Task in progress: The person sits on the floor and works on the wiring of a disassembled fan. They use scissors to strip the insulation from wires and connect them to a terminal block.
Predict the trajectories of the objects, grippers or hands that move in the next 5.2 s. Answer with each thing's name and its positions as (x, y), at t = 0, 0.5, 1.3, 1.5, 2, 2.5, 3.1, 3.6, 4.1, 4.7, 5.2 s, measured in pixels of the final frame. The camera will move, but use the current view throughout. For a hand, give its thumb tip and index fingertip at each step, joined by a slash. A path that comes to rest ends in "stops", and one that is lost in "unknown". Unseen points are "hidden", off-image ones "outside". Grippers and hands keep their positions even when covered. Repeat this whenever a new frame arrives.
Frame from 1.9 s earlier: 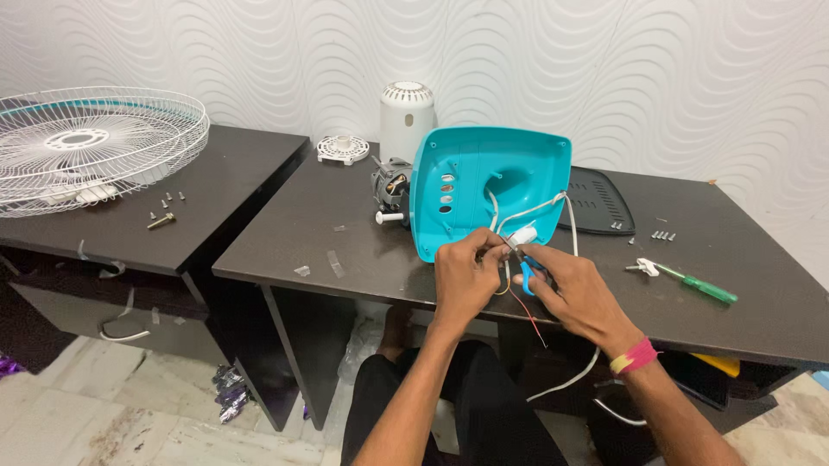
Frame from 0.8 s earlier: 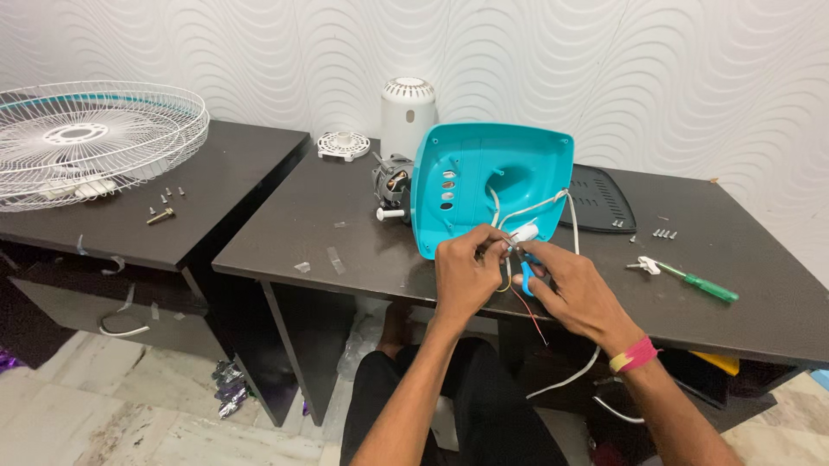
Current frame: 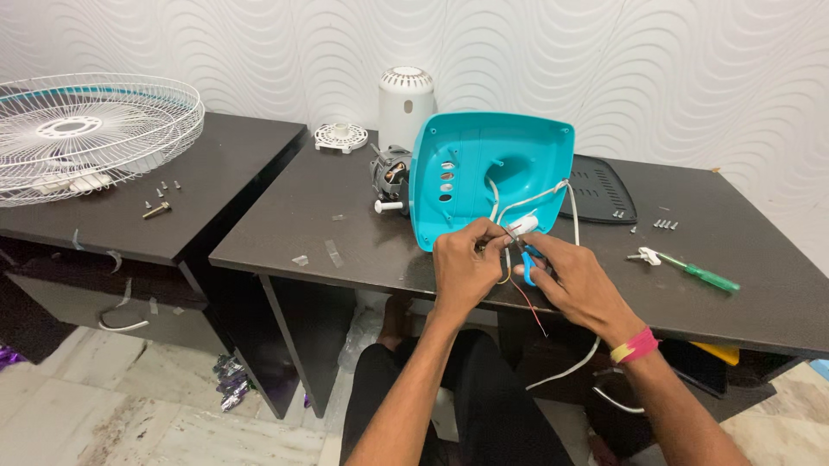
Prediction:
left hand: (503, 235)/(503, 234) (503, 232)/(502, 233) (498, 231)/(504, 214) (501, 228)/(492, 202) (505, 235)/(494, 183) (501, 238)/(490, 180) (506, 241)/(480, 174) (502, 231)/(461, 171) (494, 227)/(451, 170) (497, 225)/(468, 174) (490, 218)/(470, 174)

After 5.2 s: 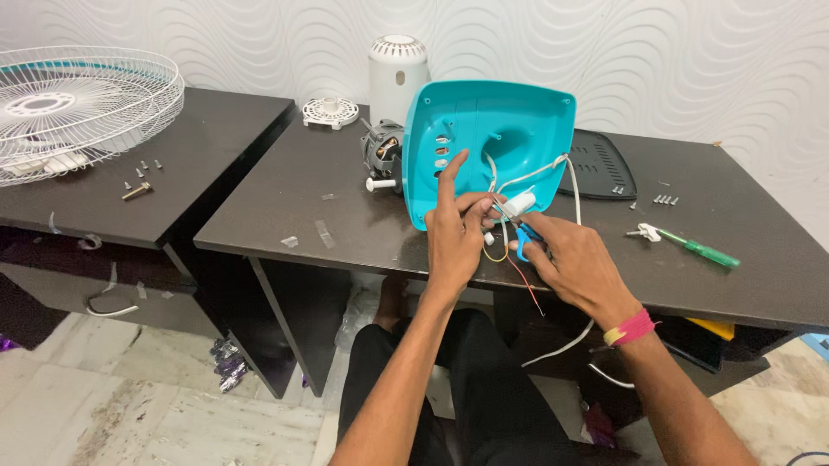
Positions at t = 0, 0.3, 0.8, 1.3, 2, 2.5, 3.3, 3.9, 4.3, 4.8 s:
blue-handled scissors: (521, 230) (520, 230) (521, 232) (521, 236) (522, 233) (523, 228) (521, 230) (522, 229) (523, 230) (548, 214)
left hand: (486, 196)/(465, 150) (484, 200)/(470, 151) (490, 202)/(474, 172) (493, 201)/(472, 178) (492, 205)/(474, 175) (493, 205)/(486, 170) (496, 205)/(478, 165) (497, 206)/(482, 160) (497, 206)/(479, 163) (498, 204)/(491, 187)
right hand: (521, 244)/(524, 223) (522, 243)/(522, 218) (519, 243)/(521, 221) (514, 247)/(521, 220) (516, 243)/(521, 219) (522, 240)/(524, 217) (522, 240)/(524, 218) (523, 240)/(522, 218) (520, 241)/(517, 217) (537, 227)/(564, 210)

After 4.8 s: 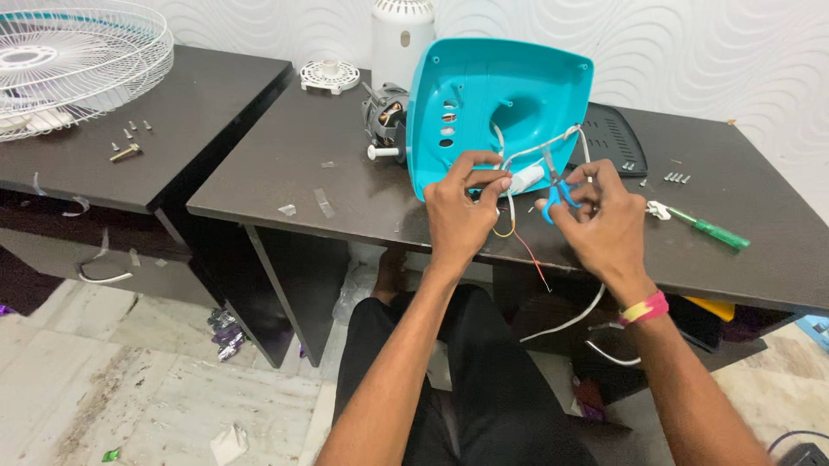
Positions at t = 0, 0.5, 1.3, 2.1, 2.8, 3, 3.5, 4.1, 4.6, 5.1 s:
blue-handled scissors: (558, 189) (574, 219) (551, 211) stops
left hand: (506, 178)/(499, 160) (517, 184)/(514, 178) (517, 191)/(514, 186) stops
right hand: (545, 203)/(575, 186) (584, 235)/(594, 216) (536, 188)/(536, 187) (534, 186)/(534, 192) (540, 183)/(535, 197) (542, 184)/(538, 204) (564, 170)/(557, 217) (533, 199)/(538, 180) (543, 186)/(546, 192) (547, 187)/(550, 177)

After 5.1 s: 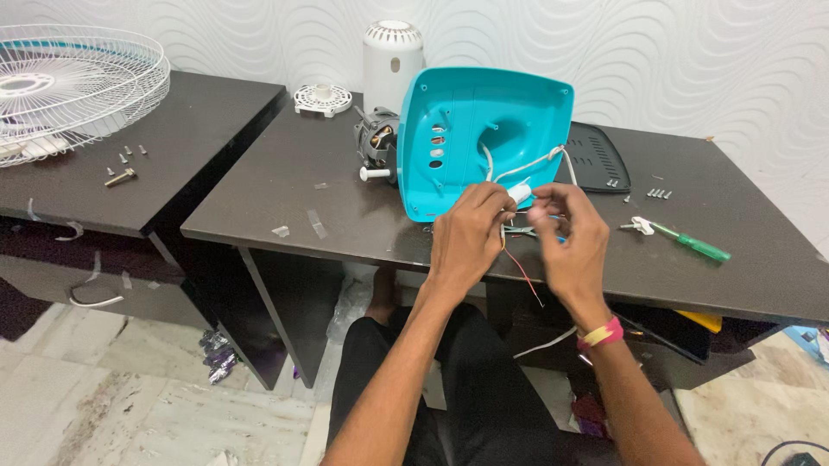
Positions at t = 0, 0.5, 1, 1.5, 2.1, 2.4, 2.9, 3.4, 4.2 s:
right hand: (534, 208)/(537, 198) (527, 212)/(530, 211) (545, 194)/(534, 218) (528, 211)/(531, 211) (524, 216)/(529, 206) (526, 213)/(529, 212) (543, 206)/(539, 202) (525, 215)/(529, 212) (528, 216)/(529, 208)

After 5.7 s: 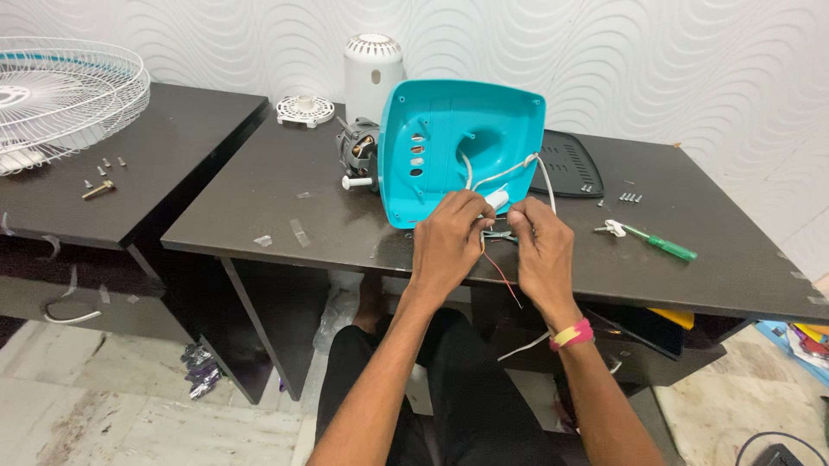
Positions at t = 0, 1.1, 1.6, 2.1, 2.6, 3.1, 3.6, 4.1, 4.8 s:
right hand: (513, 210)/(516, 216) (507, 214)/(512, 210) (508, 215)/(510, 217) (512, 214)/(509, 224) (521, 217)/(521, 208) (505, 220)/(511, 216) (507, 221)/(510, 222) (520, 214)/(508, 235) (510, 226)/(514, 210)

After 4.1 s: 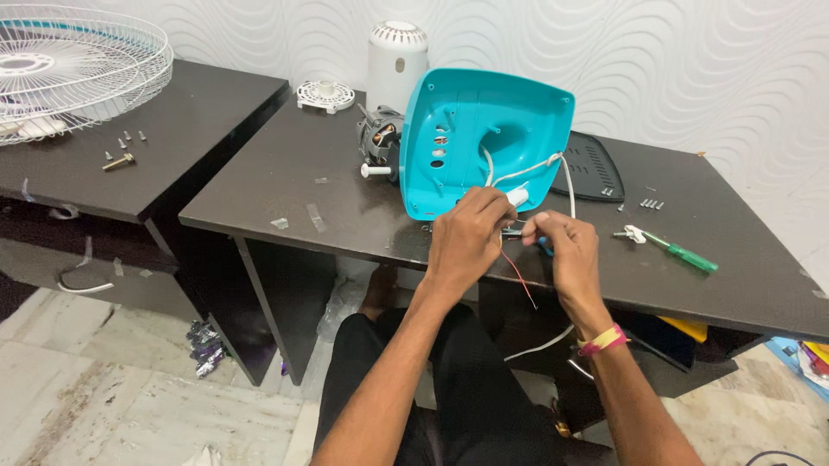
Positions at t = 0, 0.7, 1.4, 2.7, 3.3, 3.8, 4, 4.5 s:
fan wires with white capacitor: (514, 207) (516, 207) (517, 207) (514, 208) (515, 210) (510, 213) (509, 209) (494, 208)
left hand: (508, 220)/(508, 217) (514, 219)/(511, 215) (516, 222)/(513, 218) (511, 222)/(510, 218) (514, 224)/(511, 220) (505, 213)/(504, 210) (494, 203)/(490, 197) (448, 217)/(443, 209)
right hand: (540, 215)/(526, 236) (530, 227)/(536, 211) (533, 227)/(531, 220) (539, 214)/(540, 216) (522, 228)/(532, 227) (557, 197)/(547, 207) (511, 224)/(515, 191) (493, 193)/(494, 184)

